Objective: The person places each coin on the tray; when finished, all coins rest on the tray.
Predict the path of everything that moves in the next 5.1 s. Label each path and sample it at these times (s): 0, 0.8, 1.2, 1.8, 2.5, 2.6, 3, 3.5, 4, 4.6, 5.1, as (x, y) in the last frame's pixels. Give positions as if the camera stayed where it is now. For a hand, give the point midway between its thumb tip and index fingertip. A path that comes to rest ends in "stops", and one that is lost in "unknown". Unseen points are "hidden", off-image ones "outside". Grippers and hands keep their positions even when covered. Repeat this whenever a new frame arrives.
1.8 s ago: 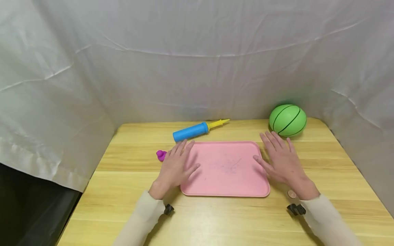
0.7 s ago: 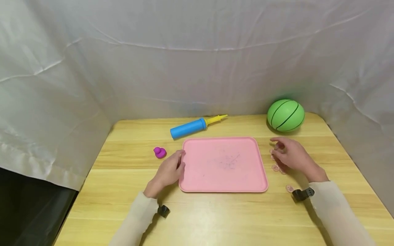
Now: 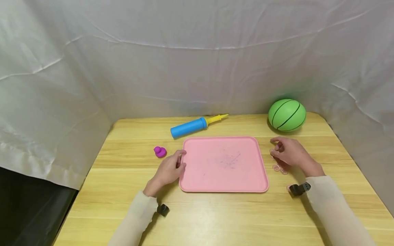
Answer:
small copper coin: (271, 151) (270, 151) (267, 152) (240, 146) (212, 151) (210, 151) (205, 152) stops
right hand: (272, 147) (270, 151) (267, 151) (242, 146) (211, 150) (210, 150) (205, 150) (204, 151) (217, 141) (247, 144) (266, 141)

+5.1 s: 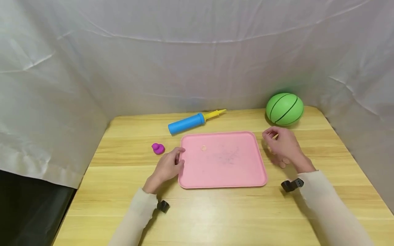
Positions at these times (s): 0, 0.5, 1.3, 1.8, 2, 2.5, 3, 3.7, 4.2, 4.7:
small copper coin: (279, 144) (279, 144) (279, 144) (279, 144) (279, 144) (279, 144) (278, 144) (269, 140) (251, 140) (228, 143)
right hand: (265, 136) (275, 137) (277, 142) (277, 142) (276, 142) (279, 142) (276, 143) (269, 139) (252, 139) (230, 141)

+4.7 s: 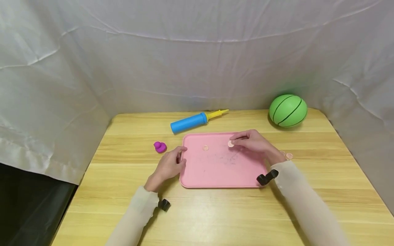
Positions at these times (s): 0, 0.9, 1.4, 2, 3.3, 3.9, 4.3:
small copper coin: (231, 143) (214, 147) stops
right hand: (233, 142) (216, 144) (216, 143) (215, 145) (266, 144) (274, 150) (274, 151)

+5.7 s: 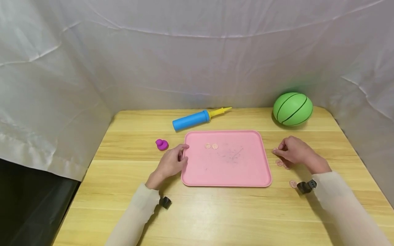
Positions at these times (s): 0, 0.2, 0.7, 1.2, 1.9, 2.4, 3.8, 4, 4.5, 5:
small copper coin: (275, 150) (275, 151) (274, 151) (274, 151) (275, 151) (278, 152) (275, 151) (275, 151) (270, 151) (263, 145)
right hand: (277, 154) (277, 154) (276, 151) (276, 150) (277, 150) (278, 151) (276, 152) (275, 152) (270, 153) (263, 141)

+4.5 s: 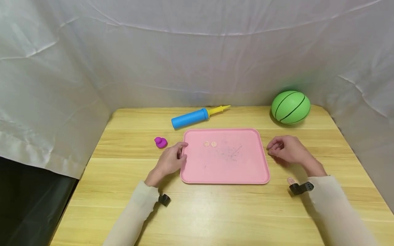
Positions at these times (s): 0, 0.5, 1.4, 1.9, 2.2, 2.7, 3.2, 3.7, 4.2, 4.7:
small copper coin: (268, 149) (262, 143) (224, 141) (221, 142) stops
right hand: (268, 150) (262, 139) (226, 137) (222, 139) (221, 142) (223, 144) (241, 137) (260, 137) (277, 139) (282, 146)

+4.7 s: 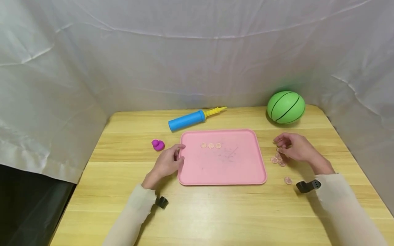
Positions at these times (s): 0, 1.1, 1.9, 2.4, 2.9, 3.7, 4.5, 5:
small copper coin: (279, 150) (278, 147) (277, 147) (276, 148) (273, 146) (246, 144) (225, 144) (226, 144)
right hand: (278, 147) (276, 146) (275, 148) (275, 147) (273, 146) (247, 139) (225, 138) (227, 137)

